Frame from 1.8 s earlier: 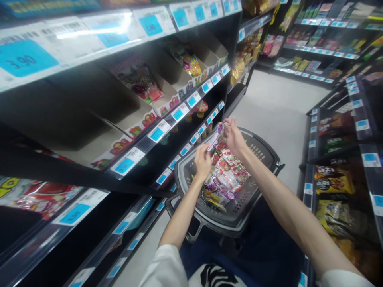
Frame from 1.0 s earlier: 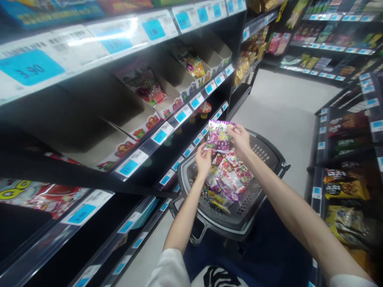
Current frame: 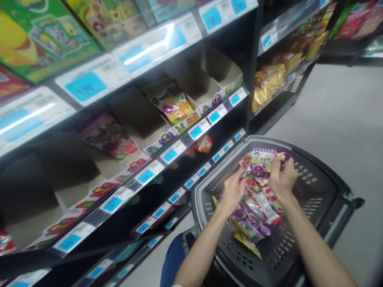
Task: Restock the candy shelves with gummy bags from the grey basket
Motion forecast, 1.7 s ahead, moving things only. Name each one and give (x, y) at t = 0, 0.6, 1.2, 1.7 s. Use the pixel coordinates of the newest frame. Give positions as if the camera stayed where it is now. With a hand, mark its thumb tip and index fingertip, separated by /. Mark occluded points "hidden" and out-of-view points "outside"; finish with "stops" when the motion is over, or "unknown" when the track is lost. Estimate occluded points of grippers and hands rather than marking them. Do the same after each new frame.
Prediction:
purple grape gummy bag: (267, 162) (285, 145) (292, 143) (300, 127)
left hand: (246, 178)/(247, 169) (266, 165)/(267, 154) (233, 171)/(239, 165) (188, 135)/(190, 120)
right hand: (275, 158)/(275, 164) (293, 140)/(293, 146) (298, 139)/(296, 141) (309, 121)/(310, 126)

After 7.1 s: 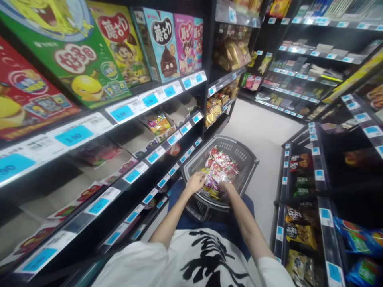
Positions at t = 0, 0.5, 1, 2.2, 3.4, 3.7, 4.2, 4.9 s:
purple grape gummy bag: (212, 183) (214, 183) (211, 183) (208, 184) (206, 186) (208, 189) (206, 188) (208, 185)
left hand: (204, 180)/(206, 180) (204, 180)/(205, 173) (203, 191)/(204, 172) (201, 191)/(201, 178) (203, 195)/(201, 179) (203, 198)/(203, 182) (204, 197)/(200, 181) (201, 195)/(199, 180)

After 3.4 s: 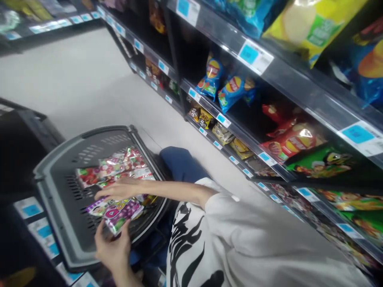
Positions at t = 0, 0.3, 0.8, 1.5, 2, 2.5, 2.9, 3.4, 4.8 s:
purple grape gummy bag: (117, 213) (120, 212) (118, 214) (115, 210) (107, 215) (100, 217) (98, 219) (96, 221) (108, 223)
left hand: (129, 218)/(103, 219) (133, 218)/(106, 218) (132, 218)/(104, 222) (128, 221)/(101, 223) (116, 228)/(111, 226) (120, 233)/(123, 224) (118, 235)/(120, 225) (111, 236)/(103, 233) (115, 235)/(116, 226)
right hand: (104, 196)/(96, 200) (105, 198)/(98, 202) (104, 199)/(98, 206) (106, 198)/(98, 199) (112, 193)/(104, 198) (103, 195)/(105, 202) (103, 194)/(105, 202) (98, 198)/(94, 200) (89, 228)/(75, 215)

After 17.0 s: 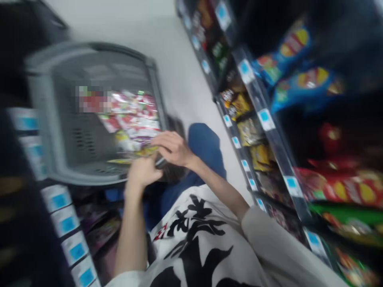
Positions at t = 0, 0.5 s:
grey shopping basket: (99, 116) (115, 135)
right hand: (163, 145)/(155, 147) (155, 163)/(151, 167)

